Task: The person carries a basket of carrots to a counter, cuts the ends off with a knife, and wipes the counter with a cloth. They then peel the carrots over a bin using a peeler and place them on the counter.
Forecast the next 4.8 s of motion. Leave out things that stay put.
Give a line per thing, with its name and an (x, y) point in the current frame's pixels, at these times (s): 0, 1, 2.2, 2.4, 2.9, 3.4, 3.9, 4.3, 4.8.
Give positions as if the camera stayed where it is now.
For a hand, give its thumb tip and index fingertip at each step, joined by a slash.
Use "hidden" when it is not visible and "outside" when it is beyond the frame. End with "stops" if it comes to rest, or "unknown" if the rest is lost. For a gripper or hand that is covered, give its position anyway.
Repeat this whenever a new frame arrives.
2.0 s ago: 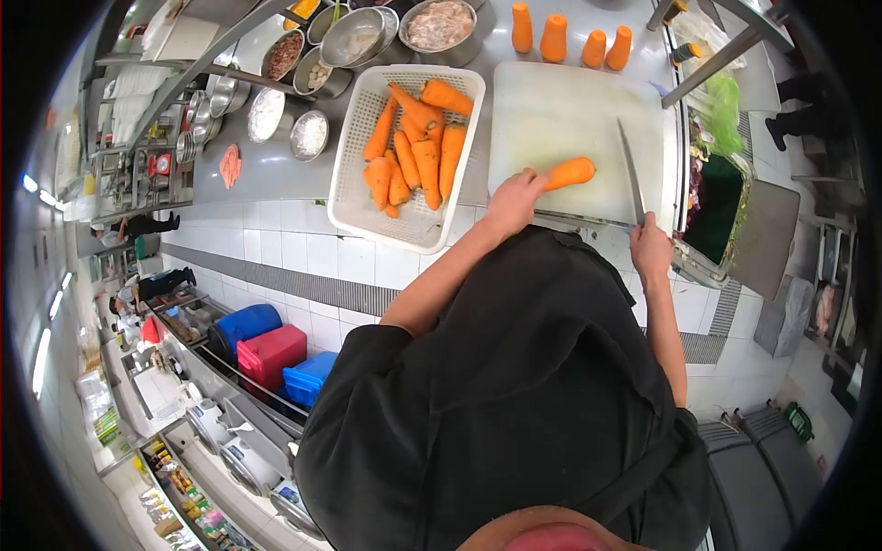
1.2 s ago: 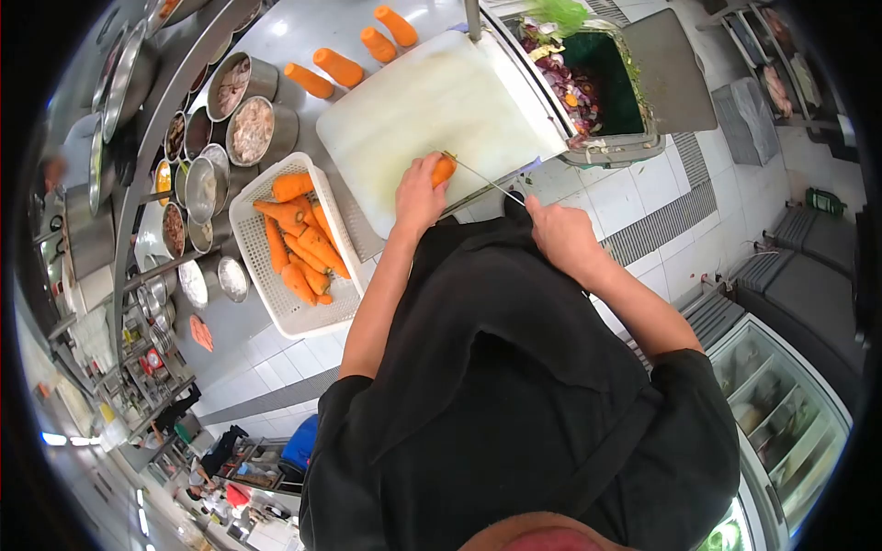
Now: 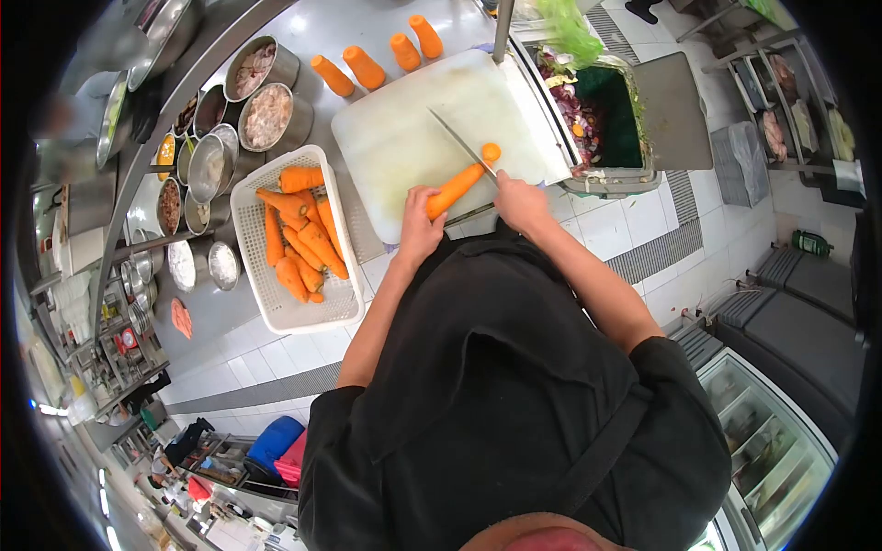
kitchen knife: (466, 146) (494, 144) stops
long carrot: (455, 190) (313, 103) stops
long carrot: (321, 249) (321, 249) (321, 249) (318, 252) (260, 299) (274, 228) stops
left hand: (446, 212)/(438, 190) (315, 92)/(296, 89) (317, 232)/(296, 223) (320, 239)/(299, 224) (244, 273)/(235, 264) (326, 279)/(313, 269) (273, 300)/(275, 290) (308, 276)/(293, 274) (277, 289)/(281, 281)
right hand: (503, 192)/(505, 180) (523, 190)/(530, 182) stops

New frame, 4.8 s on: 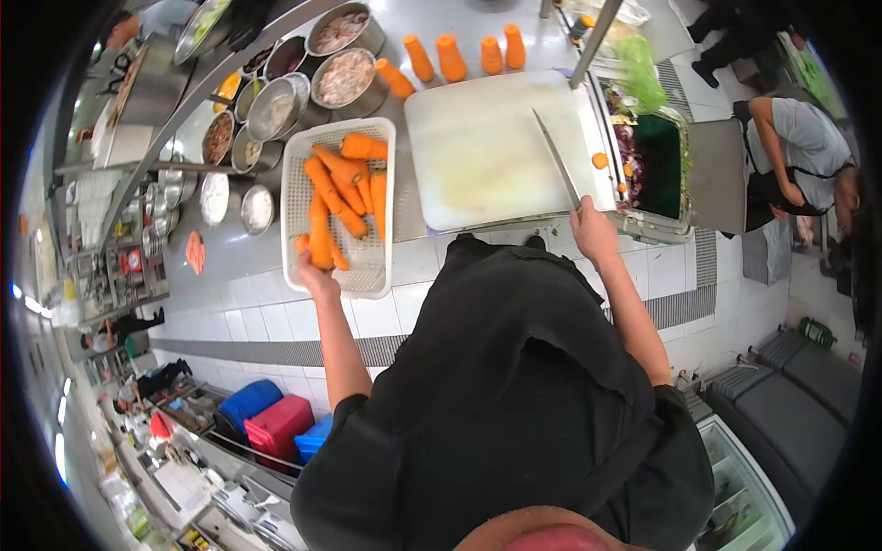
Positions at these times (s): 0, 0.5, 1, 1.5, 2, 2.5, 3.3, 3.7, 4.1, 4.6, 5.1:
kitchen knife: (558, 163) (537, 152) (523, 146) (527, 178) (511, 180) (548, 158) (559, 164) (559, 159) (551, 165) (564, 206) (536, 172)
short carrot: (320, 245) (511, 187) (502, 185) (498, 180) (496, 182) (472, 153) (378, 108) stops
thick carrot: (364, 147) (364, 147) (364, 147) (364, 147) (364, 147) (364, 147) (364, 147) (365, 152) (451, 153) (515, 187) (514, 187)
round carrot end: hidden hidden hidden hidden hidden (553, 151) (583, 141) stops
left hand: (311, 243)/(317, 237) (506, 198)/(503, 176) (506, 193)/(491, 166) (502, 188)/(501, 168) (501, 189)/(501, 167) (468, 172)/(463, 148) (352, 142)/(336, 138) (364, 163)/(348, 137) (446, 172)/(437, 144) (509, 202)/(510, 176) (508, 201)/(507, 174)
right hand: (574, 210)/(585, 204) (557, 200)/(568, 192) (548, 194)/(556, 187) (562, 221)/(564, 212) (542, 222)/(543, 214) (573, 204)/(574, 191) (582, 213)/(583, 205) (576, 202)/(584, 198) (575, 210)/(579, 197) (598, 254)/(598, 246) (563, 221)/(566, 214)

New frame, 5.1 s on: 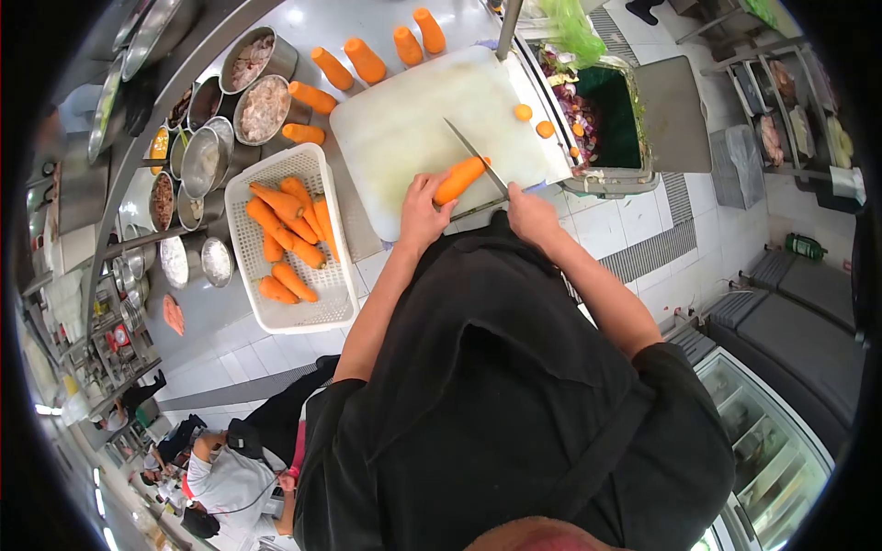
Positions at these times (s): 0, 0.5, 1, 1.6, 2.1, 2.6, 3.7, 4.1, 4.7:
kitchen knife: (478, 158) (483, 161) (493, 196) (477, 141) (527, 130) (525, 129) (494, 144) stops
long carrot: (269, 222) (269, 222) (269, 222) (269, 222) (269, 222) hidden (263, 224) (235, 290) (278, 234)
thick carrot: (458, 180) (448, 179) (447, 182) (435, 182) (438, 46) (466, 23) (452, 28) stops
round carrot end: hidden hidden hidden (485, 137) (545, 128) stops
left hand: (454, 197)/(447, 169) (459, 186)/(449, 162) (457, 186)/(449, 161) (442, 195)/(432, 160) (444, 48)/(430, 29) (471, 17)/(474, 4) (254, 216)/(240, 216) (209, 279)/(220, 273) (311, 254)/(295, 252)
right hand: (517, 202)/(519, 194) (530, 199)/(529, 189) (542, 234)/(540, 223) (516, 181)/(515, 165) (547, 182)/(553, 177) (548, 181)/(552, 176) (527, 183)/(533, 174) stops

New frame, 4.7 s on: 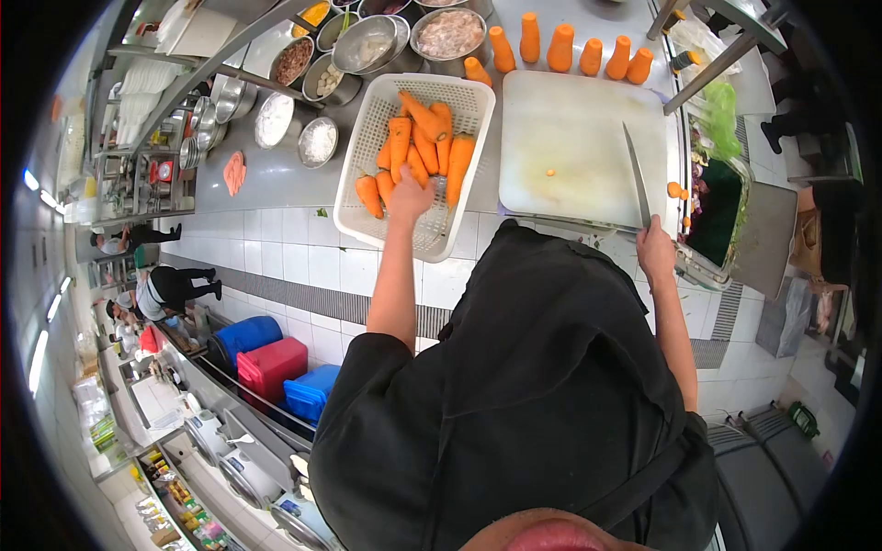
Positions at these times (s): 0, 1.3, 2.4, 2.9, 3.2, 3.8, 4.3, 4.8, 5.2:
kitchen knife: (638, 179) (616, 212) (639, 183) (642, 176) (691, 203) (631, 192) (628, 179) (636, 180) (643, 182)
slim carrot: (387, 190) (585, 190) (603, 190) (607, 185) (558, 89) (528, 42) (525, 47) stops
left hand: (427, 181)/(411, 171) (592, 197)/(599, 178) (600, 200)/(600, 179) (599, 192)/(609, 167) (572, 99)/(561, 78) (545, 45)/(530, 26) (533, 41)/(522, 25) (506, 42)/(500, 22) (393, 144)/(376, 140)
right hand: (645, 226)/(653, 221) (637, 263)/(639, 255) (655, 236)/(657, 230) (654, 226)/(660, 214) (685, 251)/(691, 246) (638, 241)/(645, 240) (638, 228)/(646, 226) (646, 233)/(653, 231) (648, 226)/(656, 225)

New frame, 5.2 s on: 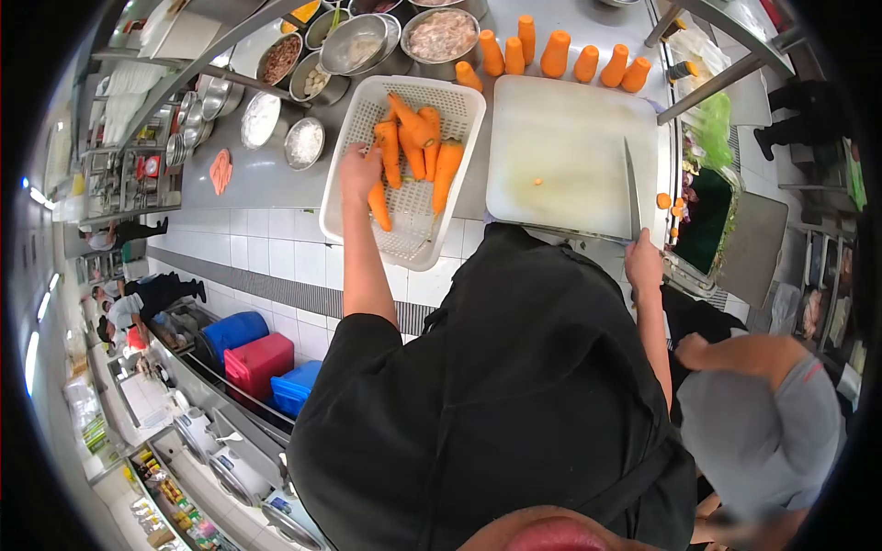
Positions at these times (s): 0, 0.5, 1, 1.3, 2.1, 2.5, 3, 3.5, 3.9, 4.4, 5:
kitchen knife: (633, 193) (631, 182) (632, 183) (631, 181) (615, 216) (591, 162) (620, 187) (626, 197) (605, 178) (649, 195) (630, 195)
tapered carrot: (445, 174) (445, 174) (446, 167) (443, 147) (587, 193) (587, 194) (549, 172) (583, 197) (583, 198) (517, 76) (532, 35)
round carrot end: hidden hidden hidden hidden hidden (689, 193) (689, 193) (689, 193) (644, 186) (665, 201) (665, 201)
left hand: (380, 148)/(363, 144) (407, 144)/(395, 128) (450, 177)/(442, 155) (462, 155)/(444, 131) (590, 202)/(597, 181) (591, 204)/(596, 174) (563, 164)/(535, 138) (577, 205)/(581, 185) (577, 204)/(585, 182) (540, 75)/(522, 58) (555, 49)/(544, 27)
right hand: (635, 238)/(644, 236) (632, 229)/(640, 224) (632, 229)/(640, 223) (634, 230)/(641, 223) (632, 274)/(633, 267) (605, 216)/(607, 208) (633, 236)/(636, 229) (642, 252)/(644, 244) (618, 231)/(622, 222) (649, 246)/(655, 243) (632, 247)/(639, 240)

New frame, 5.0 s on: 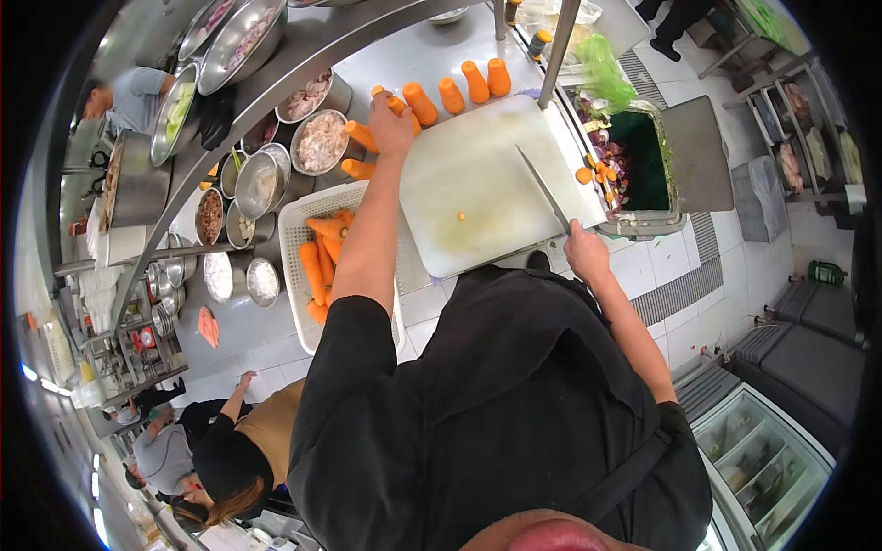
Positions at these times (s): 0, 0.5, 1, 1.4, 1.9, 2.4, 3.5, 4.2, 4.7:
kitchen knife: (546, 191) (531, 197) (581, 197) (536, 195) (604, 180) (542, 199) (512, 219) (533, 200) (510, 199)
tapered carrot: (387, 102) (385, 100) (405, 118) stops
tapered carrot: (328, 227) (328, 227) (328, 227) (317, 239) (315, 230) (372, 222) (486, 221) stops
left hand: (410, 104)/(390, 92) (409, 102)/(387, 91) (365, 186)/(351, 171) (321, 262)/(316, 251) (343, 248)/(330, 226) (393, 224)/(376, 204) (493, 227)/(493, 203) (482, 236)/(477, 212) (487, 235)/(481, 211)
right hand: (571, 236)/(574, 227) (566, 237)/(571, 229) (595, 228)/(599, 217) (564, 235)/(569, 227) (611, 214)/(617, 210) (571, 241)/(575, 233) (555, 258)/(553, 250) (571, 237)/(570, 228) (548, 235)/(550, 227)

